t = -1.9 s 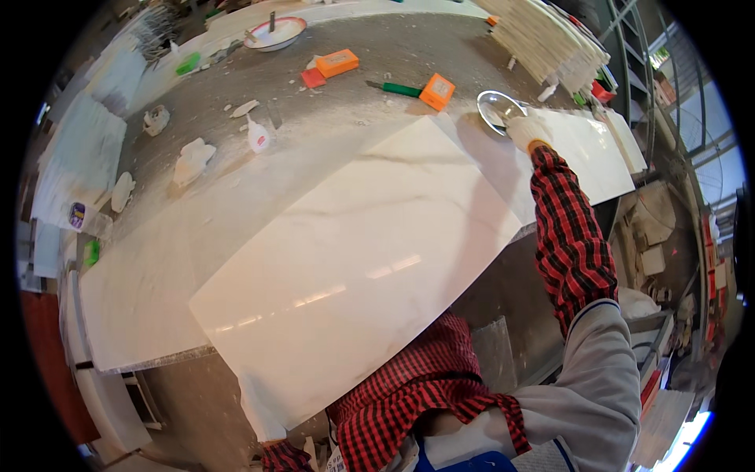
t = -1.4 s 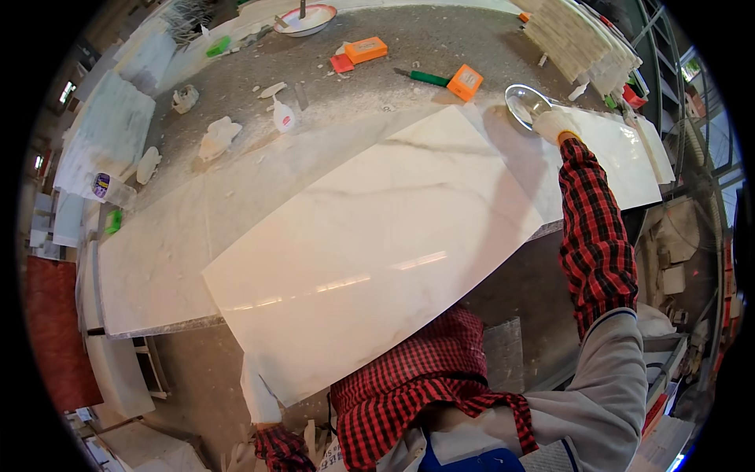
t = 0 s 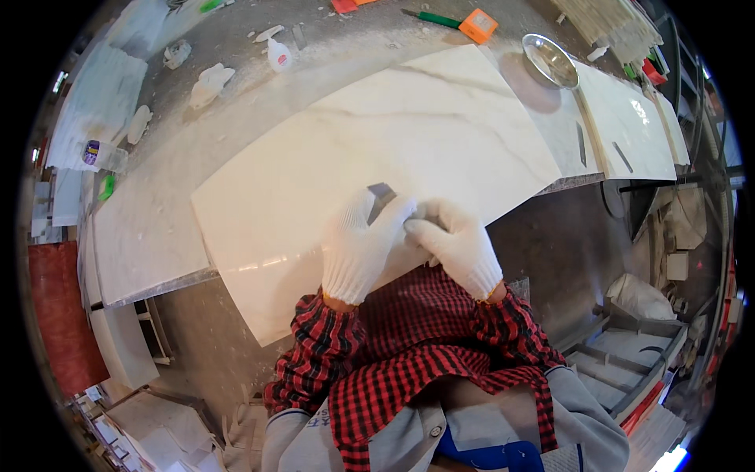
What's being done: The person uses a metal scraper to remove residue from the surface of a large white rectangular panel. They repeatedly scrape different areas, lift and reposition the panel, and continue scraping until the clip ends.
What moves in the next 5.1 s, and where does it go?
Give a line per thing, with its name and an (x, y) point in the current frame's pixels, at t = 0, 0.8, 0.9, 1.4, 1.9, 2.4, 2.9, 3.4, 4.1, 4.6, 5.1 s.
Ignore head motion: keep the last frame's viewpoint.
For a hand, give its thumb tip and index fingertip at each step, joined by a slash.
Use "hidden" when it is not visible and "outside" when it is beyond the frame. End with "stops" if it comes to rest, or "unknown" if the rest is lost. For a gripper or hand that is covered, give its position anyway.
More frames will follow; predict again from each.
metal scraper blade: (383, 196) (417, 189) (408, 196) (461, 222) (485, 224) (495, 221) (494, 229) (500, 218) (504, 222) (499, 217) (514, 237)
metal scraper blade: (582, 144) (582, 144) (582, 144) (582, 144) (581, 145) (547, 193) (499, 204) (499, 205) (540, 204) (506, 219) (590, 147)
left hand: (405, 202)/(392, 211) (377, 236)/(374, 221) (405, 245)/(396, 218) (470, 240)/(481, 242) (494, 248)/(497, 246) (495, 241)/(496, 251) (492, 244)/(494, 254) (492, 239)/(495, 249) (493, 242)/(494, 250) (463, 224)/(477, 202) (491, 250)/(498, 263)
right hand: (410, 222)/(407, 222) (429, 216)/(421, 194) (423, 226)/(418, 193) (574, 185)/(586, 160) (585, 179)/(583, 157) (566, 217)/(561, 198) (516, 235)/(517, 218) (518, 235)/(519, 217) (551, 235)/(554, 216) (525, 255)/(526, 233) (597, 171)/(596, 157)

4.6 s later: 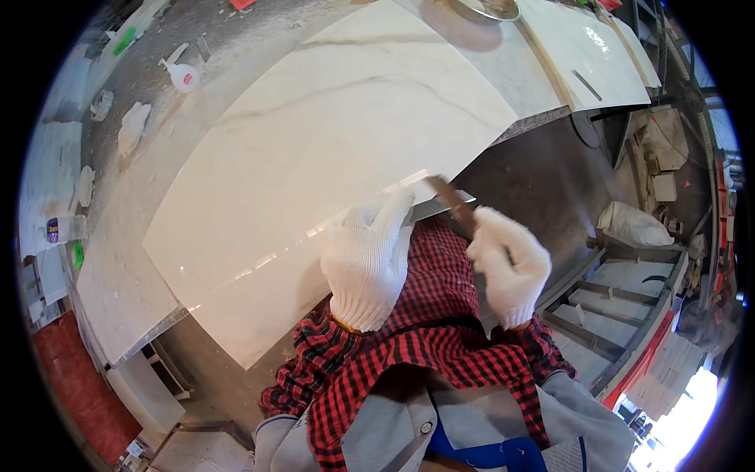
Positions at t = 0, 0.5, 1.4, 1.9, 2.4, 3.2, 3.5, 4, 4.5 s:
large white marble panel: (327, 168) (327, 168) (327, 168) (327, 168) (326, 187) (332, 185) (327, 180) (327, 171) (324, 170)
metal scraper blade: (439, 205) (464, 224) (401, 214) (380, 146) (347, 142) (349, 146) (492, 95) (485, 4) (476, 2)
metal scraper blade: (452, 202) (548, 87) (513, 73) stops
left hand: (396, 223)/(405, 195) (437, 247)/(453, 255) (428, 248)/(439, 265) (219, 310)/(184, 297) (213, 323)/(198, 319) (214, 321)/(201, 317) (212, 324)/(198, 321) stops
right hand: (483, 242)/(479, 215) (561, 114)/(557, 97) (411, 237)/(415, 225) (389, 167)/(391, 147) (359, 159)/(348, 126) (366, 168)/(361, 140) (493, 118)/(498, 96) outside outside

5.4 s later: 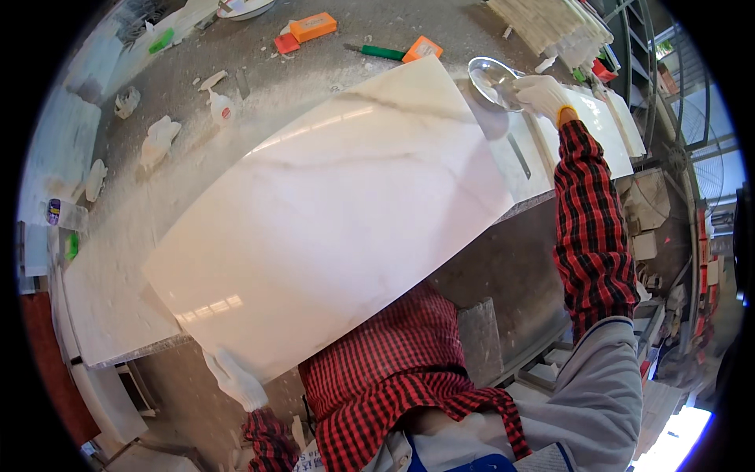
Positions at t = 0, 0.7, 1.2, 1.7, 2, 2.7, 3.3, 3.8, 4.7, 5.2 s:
large white marble panel: (334, 212) (333, 221) (328, 226) (331, 223) (340, 223) (338, 220) (332, 225) (325, 221) (326, 238) (336, 229)
metal scraper blade: (505, 85) (508, 92) (513, 104) (472, 210) (451, 226) (409, 202) (384, 201) (381, 190) (402, 191) (517, 122)
right hand: (522, 97)/(520, 94) (516, 100)/(512, 104) (517, 116)/(518, 102) (479, 243)/(485, 215) (454, 256)/(459, 228) (423, 230)/(426, 208) (401, 225)/(399, 198) (397, 218)/(396, 191) (411, 223)/(411, 200) (525, 135)/(515, 136)

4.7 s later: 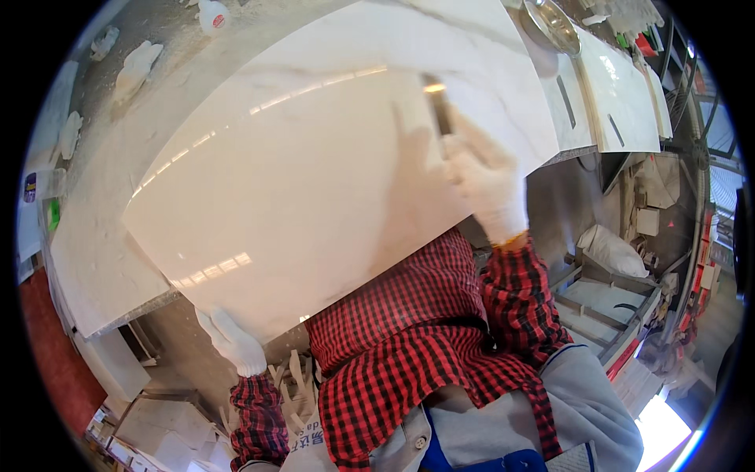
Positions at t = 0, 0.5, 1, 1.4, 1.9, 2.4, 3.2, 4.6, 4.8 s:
large white marble panel: (336, 159) (349, 148) (366, 146) (340, 169) (285, 216) (277, 226) (321, 162) (336, 126) (335, 140)
metal scraper blade: (439, 106) (571, 59) (545, 22) hidden hidden hidden hidden hidden hidden
left hand: (213, 313)/(194, 301) (210, 308)/(194, 296) (208, 304)/(197, 291) (211, 318)/(195, 302) (193, 329)/(191, 311) (182, 353)/(196, 331) (193, 316)/(199, 303) (196, 307)/(200, 292) (203, 303)/(210, 290)
right hand: (449, 146)/(448, 119) (580, 74)/(567, 73) (554, 18)/(555, 26) (564, 87)/(571, 72) (296, 366)/(241, 329) (262, 399)/(218, 375) (372, 72)/(374, 64) (500, 156)/(533, 126) (501, 206)/(531, 170)

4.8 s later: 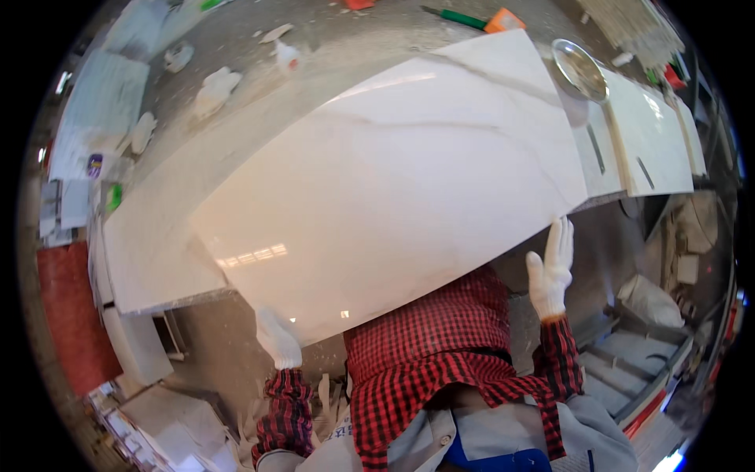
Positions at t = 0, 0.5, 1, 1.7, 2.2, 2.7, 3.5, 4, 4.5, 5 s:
large white marble panel: (395, 189) (388, 205) (387, 219) (368, 235) (371, 235) (375, 228) (384, 223) (403, 222) (411, 218) (407, 215)
left hand: (260, 310)/(266, 301) (257, 319)/(264, 308) (251, 318)/(257, 306) (248, 313)/(255, 305) (240, 301)/(261, 311) (243, 285)/(265, 302) (251, 286)/(269, 306) (211, 272)/(210, 270) (342, 181)/(314, 130) (358, 167)/(339, 120)
right hand: (529, 251)/(557, 220) (569, 117)/(569, 98) (570, 147)/(569, 131) (473, 100)/(479, 77) (455, 101)/(476, 111) (476, 108)/(482, 112) (360, 130)/(364, 127) (426, 169)/(423, 127) (518, 250)/(521, 226) (524, 235)/(523, 215)

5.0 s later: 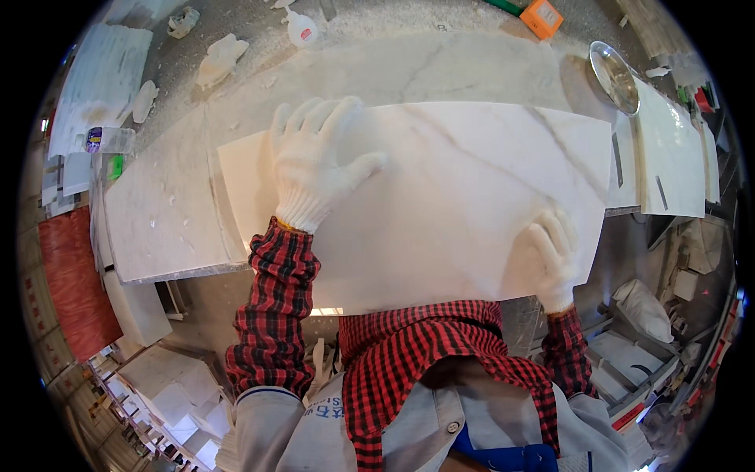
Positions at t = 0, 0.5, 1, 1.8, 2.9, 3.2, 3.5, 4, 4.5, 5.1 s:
large white marble panel: (419, 205) (429, 218) (431, 215) (477, 198) (487, 193) (483, 190) (480, 189) (481, 193) (421, 215) (390, 214)
metal scraper blade: hidden hidden hidden (618, 89) (618, 77) (612, 74) (620, 75) (622, 81) (566, 113) (431, 132)
left hand: (373, 158)/(356, 107) (375, 162)/(359, 113) (374, 157)/(358, 110) (384, 147)/(371, 98) (393, 149)/(377, 98) (388, 143)/(376, 91) (389, 146)/(373, 95) (393, 151)/(376, 100) (369, 157)/(357, 112) (322, 138)/(334, 111)
right hand: (535, 245)/(537, 225) (618, 146)/(632, 127) (616, 119)/(636, 98) (628, 102)/(628, 97) (628, 86)/(624, 79) (623, 89)/(616, 79) (639, 91)/(628, 81) (639, 94)/(629, 85) (593, 134)/(581, 122) (464, 137)/(452, 129)

